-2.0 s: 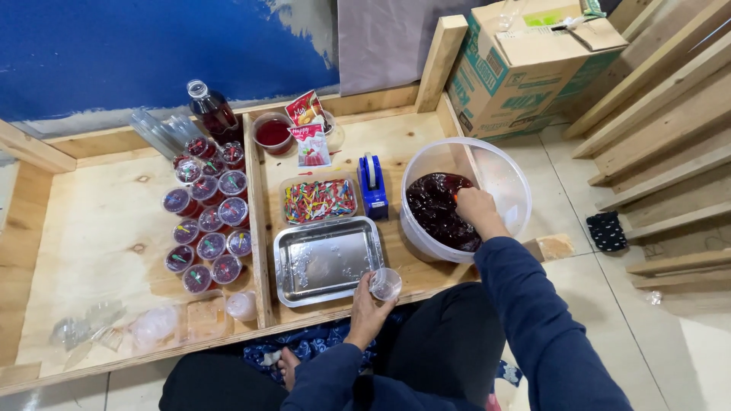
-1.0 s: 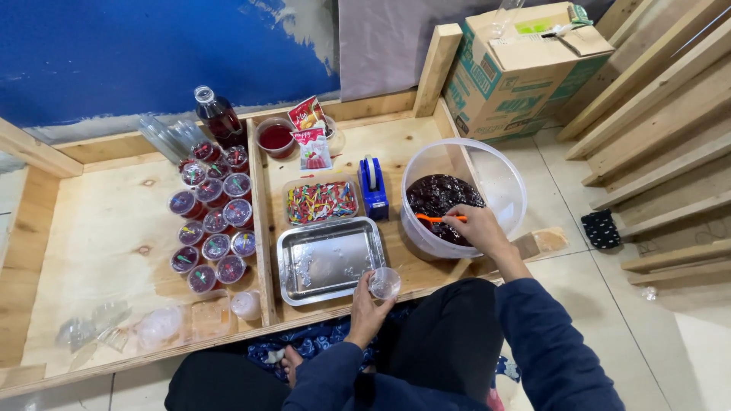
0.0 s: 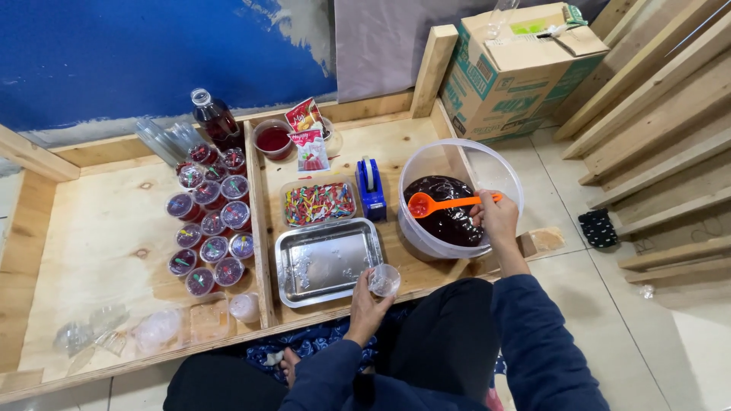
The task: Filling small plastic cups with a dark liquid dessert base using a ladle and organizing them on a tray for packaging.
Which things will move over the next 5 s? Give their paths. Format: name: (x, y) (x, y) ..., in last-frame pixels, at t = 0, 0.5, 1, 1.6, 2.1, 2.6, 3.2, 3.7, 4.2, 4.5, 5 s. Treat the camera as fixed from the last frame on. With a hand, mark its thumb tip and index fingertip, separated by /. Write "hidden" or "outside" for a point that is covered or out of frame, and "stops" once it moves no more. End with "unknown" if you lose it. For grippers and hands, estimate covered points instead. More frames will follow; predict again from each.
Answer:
orange plastic ladle: (448, 204) (460, 200) (441, 208) (417, 226) (429, 219) (434, 214) (459, 207) (440, 216) (418, 227) (455, 202) (436, 216)
small clear plastic cup: (384, 281) (390, 249) (384, 232) stops
left hand: (393, 298)/(372, 269) (404, 267)/(378, 239) (399, 247)/(371, 222) (394, 244)/(366, 220) (399, 241)/(370, 218) (398, 248)/(369, 224) (403, 248)/(376, 222) (404, 243)/(377, 217) (402, 242)/(374, 218) (403, 242)/(374, 217) (400, 248)/(370, 224)
right hand: (485, 193)/(475, 194) (514, 191)/(503, 192) (500, 197)/(487, 198) (458, 236)/(448, 233) (475, 245)/(460, 242) (444, 211)/(443, 213) (526, 194)/(508, 202) (500, 211)/(484, 219) (449, 247)/(440, 243) (507, 208)/(496, 199) (458, 204)/(450, 204)

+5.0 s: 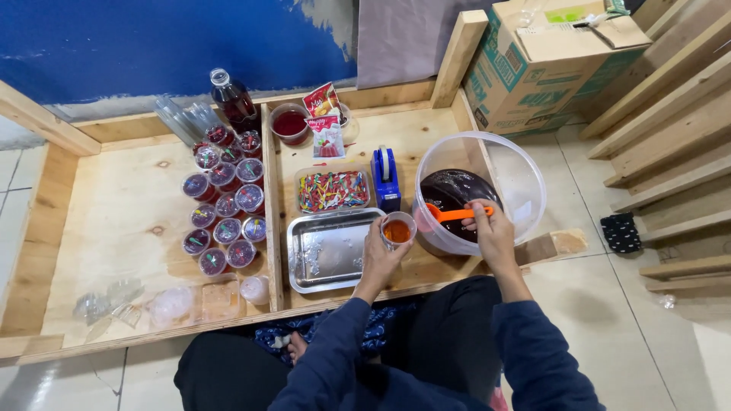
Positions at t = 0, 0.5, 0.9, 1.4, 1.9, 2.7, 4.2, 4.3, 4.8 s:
orange plastic ladle: (455, 215) (484, 206) (459, 216) (438, 228) (462, 209) (482, 213) (448, 229) (448, 229) (461, 216)
right hand: (478, 204)/(470, 204) (563, 202)/(547, 199) (527, 219)/(511, 213) (488, 251)/(477, 241) (490, 207)/(482, 203) (554, 210)/(540, 205) (501, 262)/(486, 251) (501, 261)/(487, 250) (488, 216)/(480, 213)

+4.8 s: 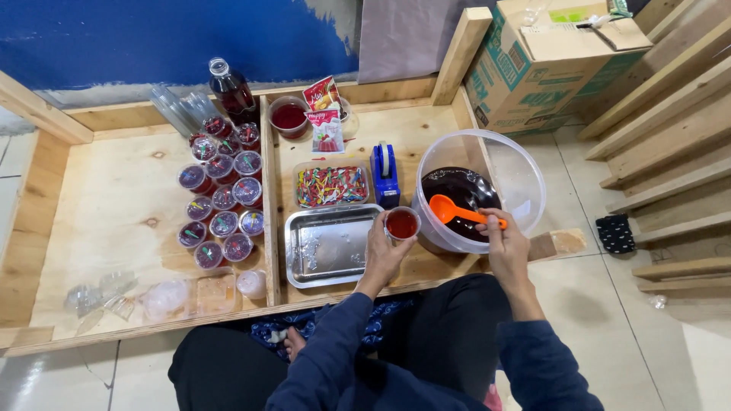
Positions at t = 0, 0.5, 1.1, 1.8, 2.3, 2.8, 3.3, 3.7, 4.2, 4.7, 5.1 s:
orange plastic ladle: (464, 213) (475, 216) (474, 215) (422, 229) (429, 223) (396, 230) (385, 229) (378, 241) stops
small clear plastic cup: (401, 224) (398, 225) (397, 226) (377, 230) (366, 231) (353, 240) (334, 255) (334, 255) (335, 251) stops
left hand: (417, 240)/(391, 212) (413, 240)/(386, 214) (414, 241)/(387, 214) (395, 244)/(367, 218) (381, 245)/(357, 219) (370, 254)/(342, 230) (351, 268)/(324, 248) (352, 266)/(325, 246) (351, 261)/(327, 241) (342, 259)/(325, 236) (338, 262)/(323, 239)
right hand: (491, 214)/(483, 211) (528, 210)/(514, 206) (551, 221)/(532, 213) (471, 261)/(457, 253) (480, 253)/(470, 241) (432, 240)/(426, 233) (398, 255)/(394, 245) (381, 286)/(381, 271) (354, 245)/(352, 239) (350, 245)/(347, 239) (349, 248)/(346, 242)

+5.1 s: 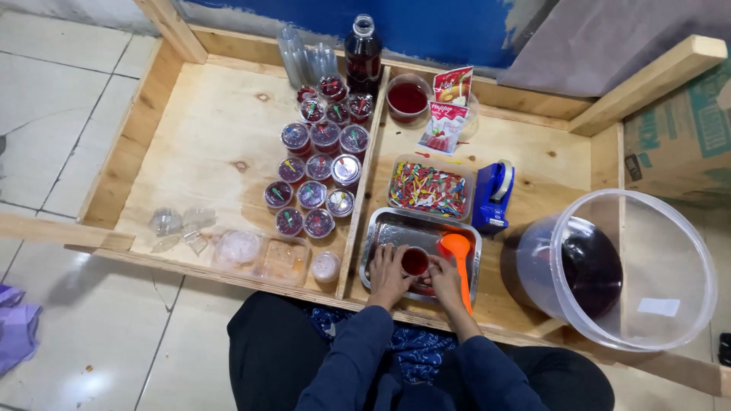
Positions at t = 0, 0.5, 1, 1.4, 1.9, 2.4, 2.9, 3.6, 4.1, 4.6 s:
stack of clear plastic lids: (239, 248) (239, 248) (239, 248) (239, 248) (238, 251) (241, 251) (235, 253) (237, 256) (254, 242) (298, 260)
left hand: (414, 277)/(405, 247) (376, 283)/(377, 255) (257, 273)/(251, 261) (238, 279)/(216, 270) (230, 282)/(224, 272) (227, 281)/(223, 270) (225, 283)/(217, 268) (235, 280)/(223, 272) (238, 280)/(226, 274) (240, 281)/(226, 265)
right hand: (430, 267)/(427, 258) (405, 264)/(404, 252) (286, 272)/(278, 269) (248, 254)/(257, 243) (223, 259)/(257, 245) (236, 260)/(259, 242) (229, 262)/(249, 245) (230, 263)/(237, 247) (238, 248)/(248, 231) (283, 266)/(288, 248)

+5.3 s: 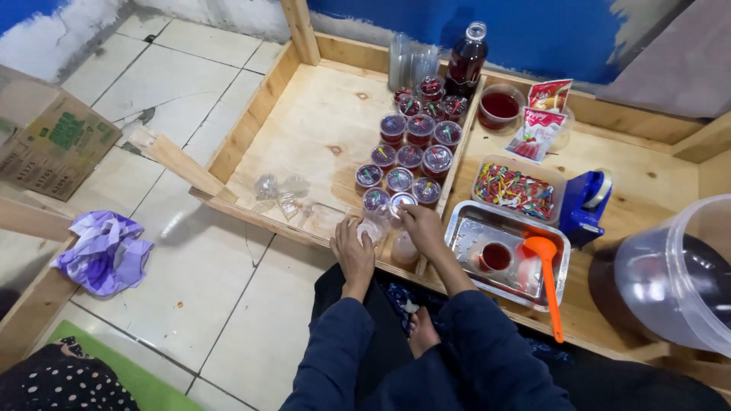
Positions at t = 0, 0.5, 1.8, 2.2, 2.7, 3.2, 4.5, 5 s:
round clear plastic lid: (402, 207) (504, 252) (503, 249) (501, 248) (500, 250) stops
left hand: (366, 233)/(361, 219) (491, 269)/(492, 251) (501, 267)/(489, 245) (498, 267)/(488, 244) (502, 260)/(492, 235) stops
right hand: (399, 214)/(398, 210) (525, 260)/(529, 247) (511, 254)/(517, 241) (514, 253)/(518, 240) (510, 254)/(512, 240) (509, 254)/(512, 241) (508, 263)/(500, 242) (502, 263)/(495, 246)

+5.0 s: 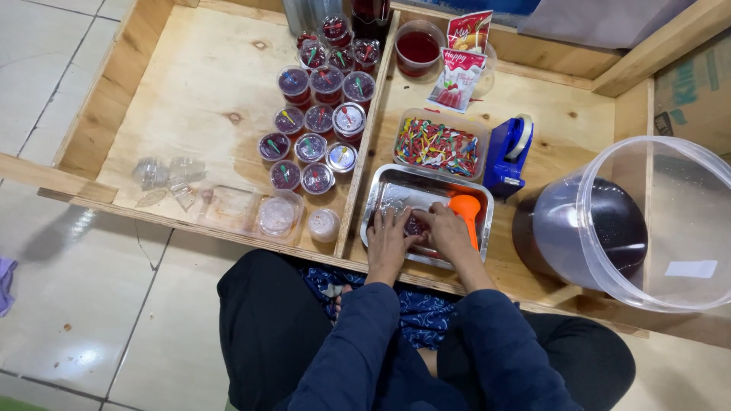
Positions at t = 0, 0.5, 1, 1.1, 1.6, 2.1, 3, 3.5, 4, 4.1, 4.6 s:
left hand: (419, 238)/(408, 210) (419, 239)/(409, 210) (417, 239)/(408, 211) (417, 239)/(408, 211) (418, 239)/(408, 210) (419, 238)/(408, 210) (421, 238)/(407, 210) (420, 238)/(408, 211) (400, 226)/(404, 209) stops
right hand: (424, 235)/(416, 218) (416, 223)/(423, 217) (408, 236)/(420, 213) (409, 239)/(419, 216) (422, 228)/(420, 217) (426, 232)/(428, 230) (430, 295)/(433, 272) (439, 254)/(424, 235) (435, 253)/(421, 231) stops

